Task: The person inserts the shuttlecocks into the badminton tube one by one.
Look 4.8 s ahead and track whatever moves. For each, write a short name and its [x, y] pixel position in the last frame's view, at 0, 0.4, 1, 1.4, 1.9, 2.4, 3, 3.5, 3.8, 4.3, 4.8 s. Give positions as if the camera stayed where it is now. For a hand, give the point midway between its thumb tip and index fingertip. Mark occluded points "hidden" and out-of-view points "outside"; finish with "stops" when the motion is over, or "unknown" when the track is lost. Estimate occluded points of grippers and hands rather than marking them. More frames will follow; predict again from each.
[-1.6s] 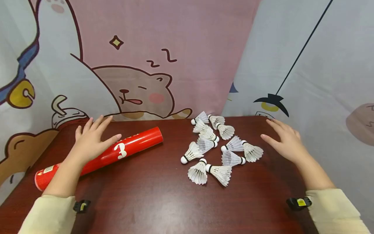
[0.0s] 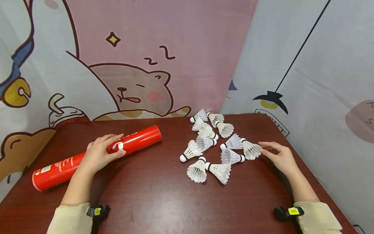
red badminton tube: [100, 157] [100, 157] [100, 157] [100, 158] [104, 155] [108, 151] [113, 152] [114, 156] [116, 157] [117, 158] [118, 159]
white feather shuttlecock: [250, 150] [250, 150] [253, 152] [255, 149] [256, 147] [258, 143] [250, 138] [237, 134] [227, 134] [210, 136] [199, 140]
left hand: [127, 144] [127, 147] [127, 148] [127, 149] [129, 146] [132, 144] [133, 150] [133, 156] [134, 158] [135, 159] [136, 160]
right hand: [264, 147] [264, 148] [267, 147] [270, 146] [274, 143] [277, 140] [270, 134] [257, 129] [246, 129] [228, 130] [215, 133]

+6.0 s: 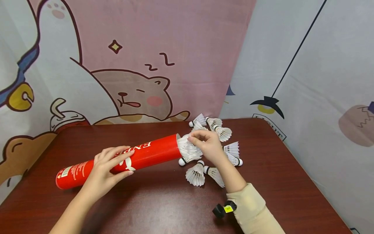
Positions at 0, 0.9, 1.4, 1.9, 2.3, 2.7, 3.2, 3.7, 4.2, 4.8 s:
right hand: [193, 138] [184, 142] [182, 146] [181, 146] [184, 146] [188, 145] [206, 143] [231, 141] [243, 143] [243, 148]

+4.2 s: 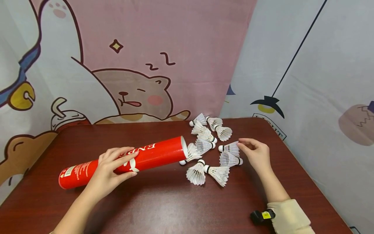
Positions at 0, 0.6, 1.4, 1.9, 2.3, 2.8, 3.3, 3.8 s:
white plastic shuttlecock: [231, 148] [231, 148] [230, 147] [228, 143] [224, 142] [215, 144] [199, 147] [189, 150]
right hand: [243, 142] [243, 147] [242, 147] [241, 144] [240, 144] [232, 146] [215, 148] [201, 152]

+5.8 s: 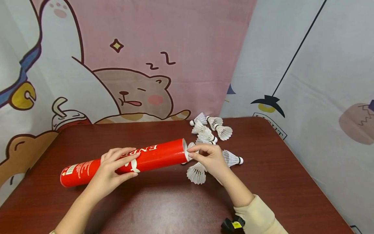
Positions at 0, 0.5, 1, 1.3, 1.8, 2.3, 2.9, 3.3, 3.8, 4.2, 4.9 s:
white feather shuttlecock: [218, 173] [218, 173] [218, 173] [218, 173] [218, 173] [217, 175] [221, 176] [219, 173] [217, 164] [207, 159] [194, 155]
right hand: [193, 154] [206, 157] [220, 162] [227, 164] [230, 169] [227, 171] [229, 168] [229, 164] [228, 155] [221, 149] [204, 145]

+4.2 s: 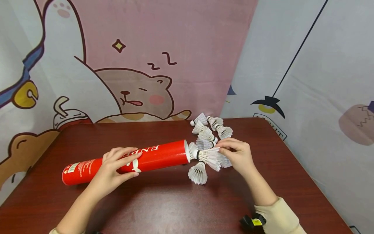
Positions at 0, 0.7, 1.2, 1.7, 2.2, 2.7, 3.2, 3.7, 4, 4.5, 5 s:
white feather shuttlecock: [208, 157] [195, 154] [193, 154] [191, 156] [190, 158] hidden hidden hidden hidden hidden hidden
right hand: [222, 148] [205, 144] [200, 146] [193, 150] [192, 151] [191, 153] [193, 152] [200, 151] [202, 157] [207, 168] [206, 173]

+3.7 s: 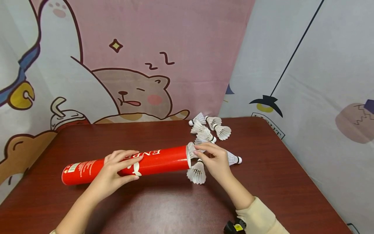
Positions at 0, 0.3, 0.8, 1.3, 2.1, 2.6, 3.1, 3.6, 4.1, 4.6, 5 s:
white feather shuttlecock: [196, 172] [196, 172] [196, 172] [196, 172] [198, 175] [204, 167] [209, 160] [201, 157] [193, 157] [191, 157] [190, 160]
right hand: [199, 151] [201, 156] [206, 168] [205, 172] [209, 169] [216, 161] [224, 153] [215, 149] [203, 149] [197, 151] [192, 154]

